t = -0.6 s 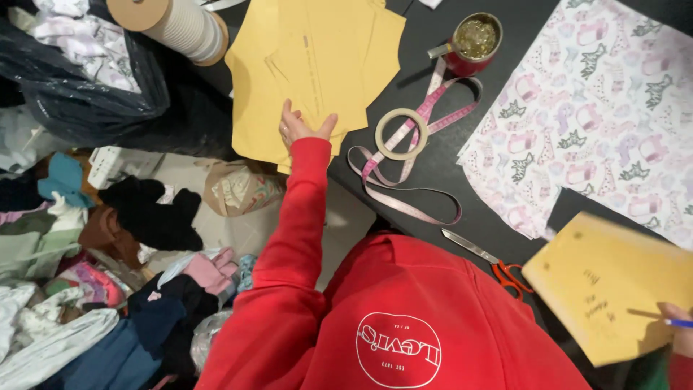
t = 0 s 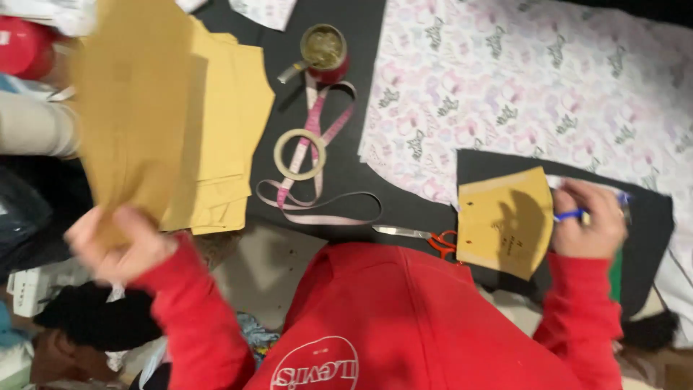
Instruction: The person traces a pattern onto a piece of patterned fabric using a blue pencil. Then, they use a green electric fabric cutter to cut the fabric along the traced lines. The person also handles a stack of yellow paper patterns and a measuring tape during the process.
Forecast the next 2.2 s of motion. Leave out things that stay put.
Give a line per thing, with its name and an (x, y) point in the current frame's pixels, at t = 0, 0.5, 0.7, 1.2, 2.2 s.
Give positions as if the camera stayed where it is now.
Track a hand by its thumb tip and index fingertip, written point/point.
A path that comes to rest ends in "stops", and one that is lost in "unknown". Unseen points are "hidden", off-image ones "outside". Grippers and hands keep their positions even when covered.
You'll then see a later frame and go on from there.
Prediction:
long yellow paper pattern: (132, 108) (444, 132) (511, 154) (470, 108) (472, 110)
blue pencil: (571, 214) (470, 230) (553, 219) (594, 115) (574, 129)
left hand: (120, 208)/(107, 211) (423, 187)/(411, 176) (449, 182)/(461, 163) (408, 121)/(401, 111) (396, 128)/(391, 100)
right hand: (563, 197)/(569, 191) (453, 234)/(463, 193) (522, 187)/(534, 165) (561, 111)/(573, 93) (556, 121)/(566, 109)

